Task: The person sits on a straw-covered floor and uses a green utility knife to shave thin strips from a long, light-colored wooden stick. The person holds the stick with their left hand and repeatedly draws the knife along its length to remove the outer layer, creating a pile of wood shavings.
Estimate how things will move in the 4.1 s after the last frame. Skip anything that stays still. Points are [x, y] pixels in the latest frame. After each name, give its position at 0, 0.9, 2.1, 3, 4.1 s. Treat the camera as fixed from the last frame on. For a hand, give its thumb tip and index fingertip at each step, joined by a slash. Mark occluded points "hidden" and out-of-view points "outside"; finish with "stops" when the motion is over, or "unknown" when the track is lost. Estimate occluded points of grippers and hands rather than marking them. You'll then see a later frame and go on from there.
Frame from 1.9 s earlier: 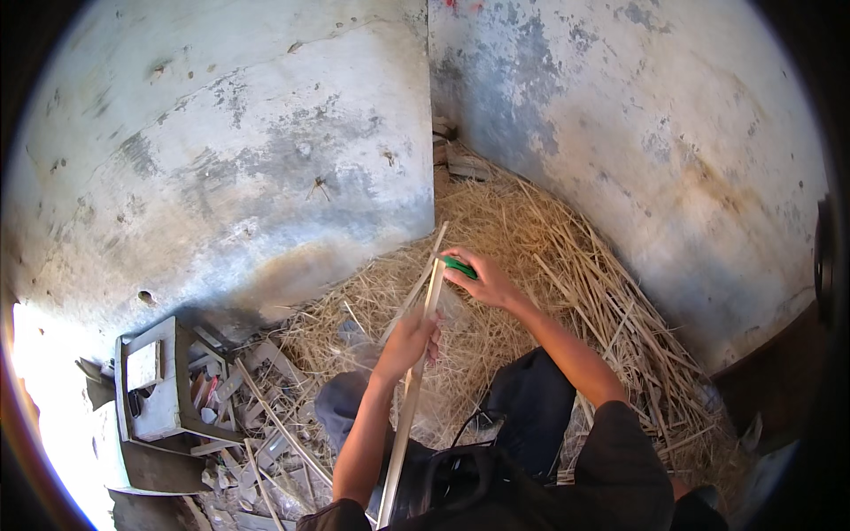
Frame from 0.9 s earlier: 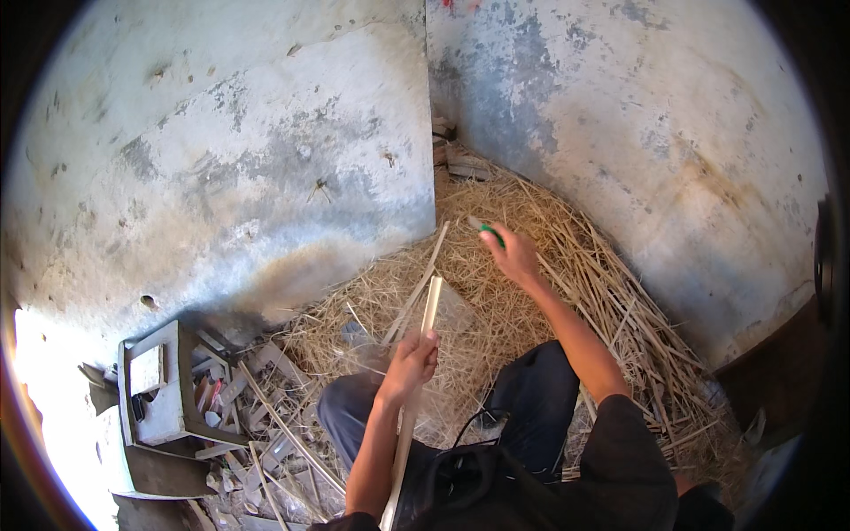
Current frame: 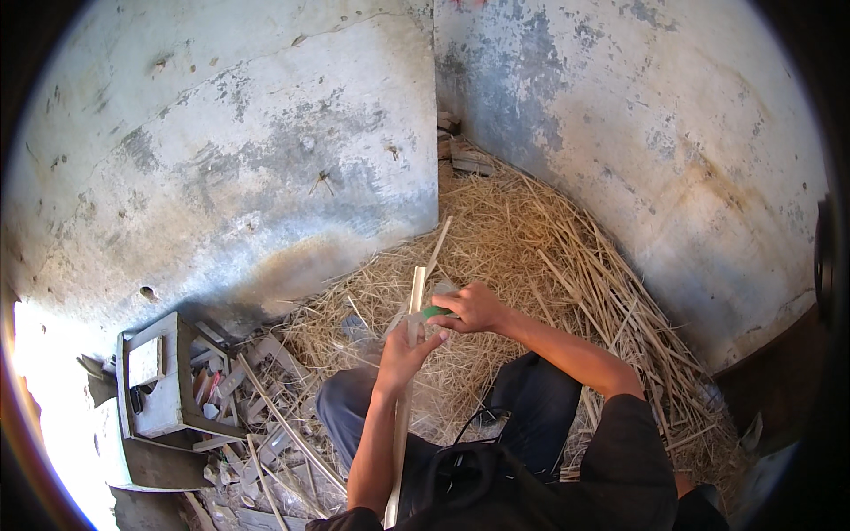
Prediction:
green utility knife: [433, 312] [456, 266] [467, 254] [434, 299] [454, 266]
long light-colored wooden stick: [405, 392] [420, 378] [410, 333] [405, 331] [407, 348]
left hand: [447, 333]/[431, 332] [445, 331]/[435, 353] [418, 347]/[419, 343] [411, 332]/[415, 320] [414, 353]/[405, 350]
right hand: [431, 325]/[437, 306] [437, 282]/[437, 284] [463, 262]/[462, 263] [430, 312]/[439, 300] [447, 272]/[453, 266]

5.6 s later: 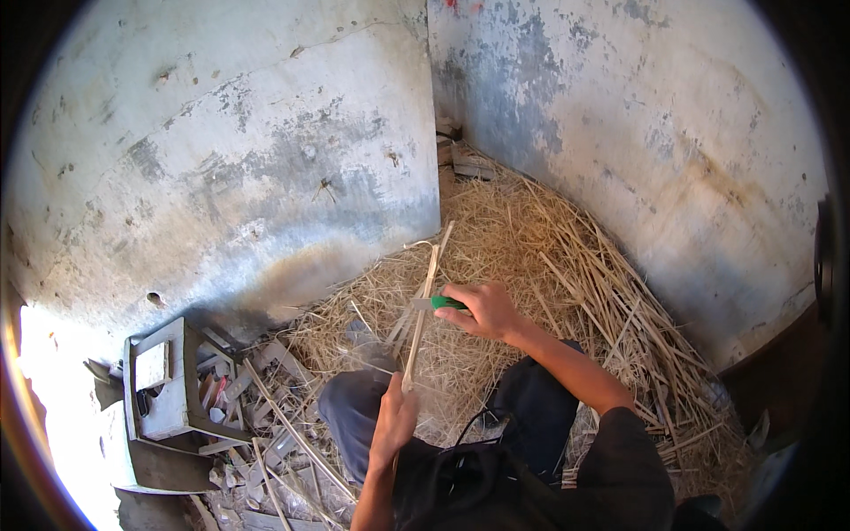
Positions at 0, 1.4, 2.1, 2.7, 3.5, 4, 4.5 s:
green utility knife: [442, 303] [449, 299] [446, 283] [443, 287] [459, 311] [466, 309] [473, 300]
long light-colored wooden stick: [408, 376] [405, 396] [408, 379] [402, 385] [411, 400] stops
left hand: [411, 394]/[411, 383] [411, 420]/[407, 411] [419, 406]/[418, 401] [409, 405]/[399, 400] [412, 420]/[407, 410] [415, 428]/[408, 416] [412, 427]/[405, 420]
right hand: [438, 313]/[446, 302] [441, 310]/[456, 294] [441, 291]/[453, 285] [438, 295]/[454, 286] [451, 323]/[460, 308] [456, 320]/[467, 309] [469, 294]/[481, 287]

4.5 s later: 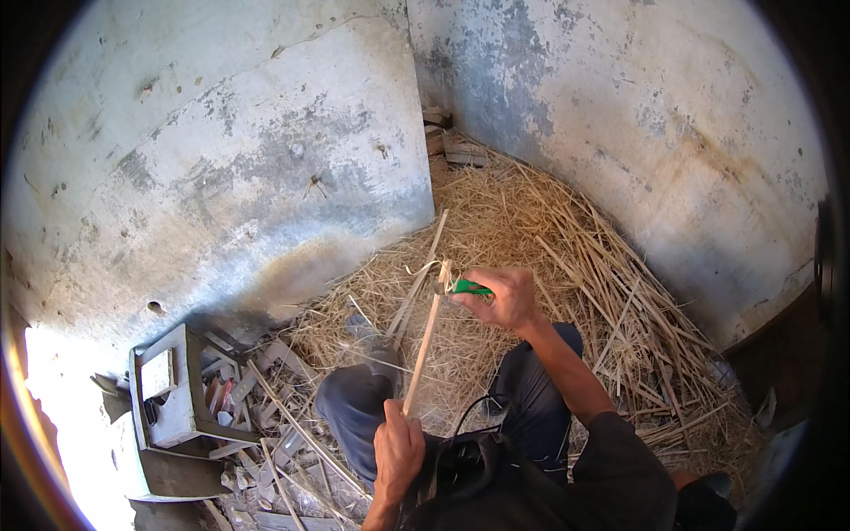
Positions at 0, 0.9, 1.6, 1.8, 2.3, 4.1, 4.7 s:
green utility knife: [465, 287] [496, 260] [469, 290] [460, 301] [459, 303] [549, 211] [456, 314]
long light-colored wooden stick: [410, 394] [433, 380] [422, 357] [424, 357] [423, 364] [423, 409] [417, 377]
left hand: [412, 418]/[405, 411] [432, 400]/[440, 393] [430, 355]/[434, 354] [430, 356]/[431, 356] [431, 364]/[431, 368] [426, 418]/[432, 418] [422, 383]/[417, 381]
right hand: [460, 282]/[472, 274] [466, 278]/[462, 279] [462, 301]/[465, 284] [454, 312]/[458, 292] [451, 315]/[460, 297] [540, 210]/[539, 218] [447, 326]/[456, 312]

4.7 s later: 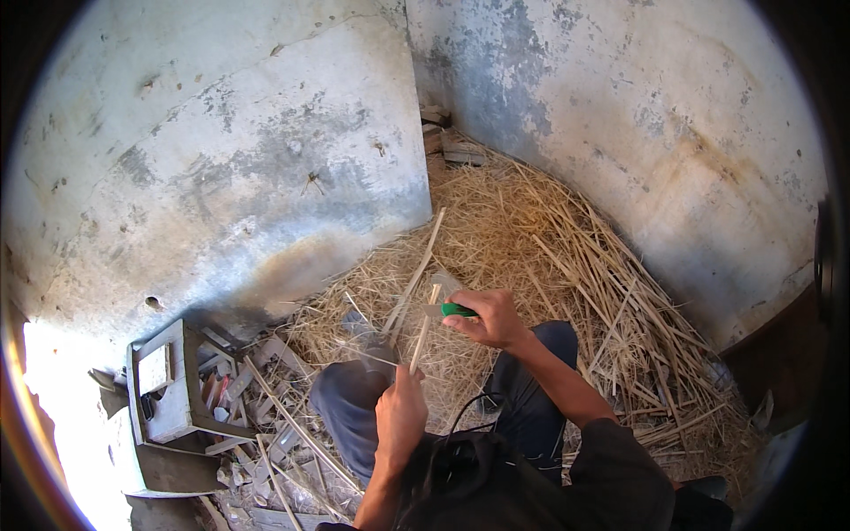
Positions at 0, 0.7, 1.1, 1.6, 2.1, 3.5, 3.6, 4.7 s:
green utility knife: [452, 309] [459, 300] [531, 231] [450, 317] [455, 309] [454, 322] [457, 319] [467, 308]
long light-colored wooden stick: [412, 372] [417, 379] [412, 394] [413, 381] [412, 385] [412, 392] [412, 391] [397, 396]
left hand: [416, 378]/[412, 376] [421, 386]/[415, 385] [418, 407]/[414, 402] [418, 390]/[415, 384] [416, 395]/[415, 390] [419, 399]/[422, 399] [419, 398]/[422, 400] [402, 402]/[410, 414]
right hand: [442, 321]/[452, 307] [449, 314]/[460, 295] [525, 237]/[523, 242] [441, 330]/[449, 312] [445, 321]/[458, 304] [443, 335]/[458, 315] [446, 333]/[461, 313] [461, 314]/[464, 307]

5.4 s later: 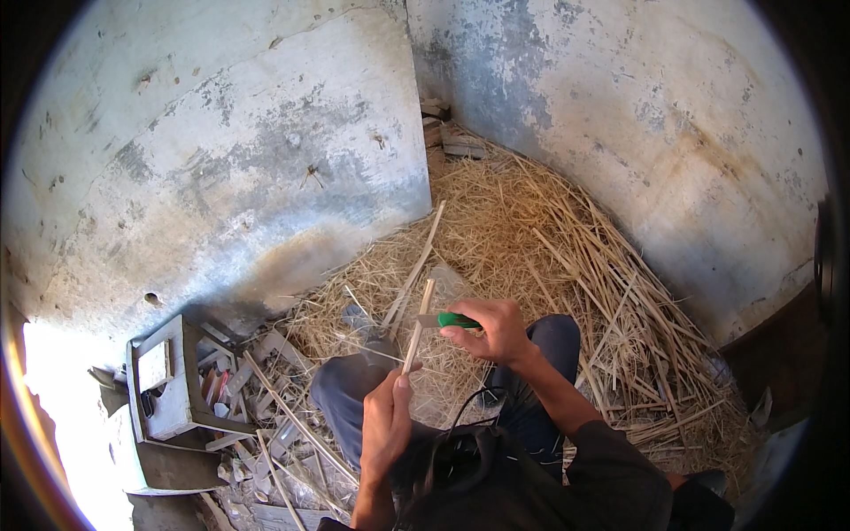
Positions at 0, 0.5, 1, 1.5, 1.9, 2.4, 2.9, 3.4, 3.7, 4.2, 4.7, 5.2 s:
green utility knife: [449, 320] [443, 338] [443, 339] [522, 239] [450, 337] [446, 337] [461, 341] [449, 342] [456, 335] [474, 324] [447, 344] [488, 287]
long light-colored wooden stick: [405, 372] [407, 369] [410, 367] [426, 388] [416, 369] [420, 368] [414, 379] [421, 379] [421, 382] [407, 386] [420, 377] [425, 394]
left hand: [403, 379]/[413, 369] [412, 374]/[408, 357] [417, 371]/[408, 351] [425, 392]/[421, 378] [415, 374]/[425, 358] [418, 378]/[434, 376] [412, 387]/[432, 389] [420, 386]/[429, 393] [419, 393]/[426, 399] [401, 390]/[420, 410] [413, 383]/[428, 405] [420, 403]/[429, 421]
right hand: [442, 332]/[451, 315] [437, 351]/[444, 330] [437, 353]/[448, 331] [512, 245]/[512, 250] [443, 348]/[452, 328] [449, 334]/[461, 317] [455, 346]/[464, 331] [442, 356]/[457, 335] [453, 338]/[470, 322] [467, 333]/[474, 315] [444, 356]/[456, 336] [488, 302]/[499, 289]

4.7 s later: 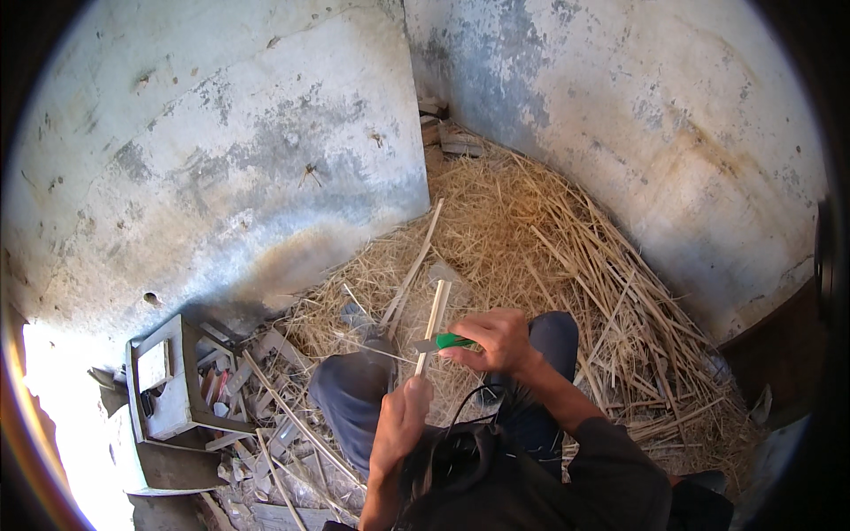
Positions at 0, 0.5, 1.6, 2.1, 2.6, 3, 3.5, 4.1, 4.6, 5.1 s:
green utility knife: [445, 341] [485, 285] [480, 298] [455, 336] [456, 341] [475, 314] [513, 283] [455, 342] [461, 345] [452, 347]
long light-colored wooden stick: [418, 374] [423, 392] [431, 381] [418, 376] [418, 378] [422, 385] [423, 393] [417, 376] stops
left hand: [411, 380]/[426, 402] [418, 401]/[427, 418] [424, 384]/[448, 388] [420, 381]/[423, 364] [420, 386]/[417, 365] [423, 392]/[422, 377] [423, 402]/[424, 387] [423, 389]/[413, 369] [423, 390]/[422, 373] [423, 390]/[416, 367]
right hand: [442, 353]/[453, 333] [486, 299]/[496, 287] [452, 309]/[447, 300] [450, 348]/[460, 326] [448, 355]/[461, 331] [464, 326]/[479, 307] [500, 291]/[505, 281] [449, 352]/[461, 329] [454, 356]/[465, 333] [444, 361]/[458, 337]

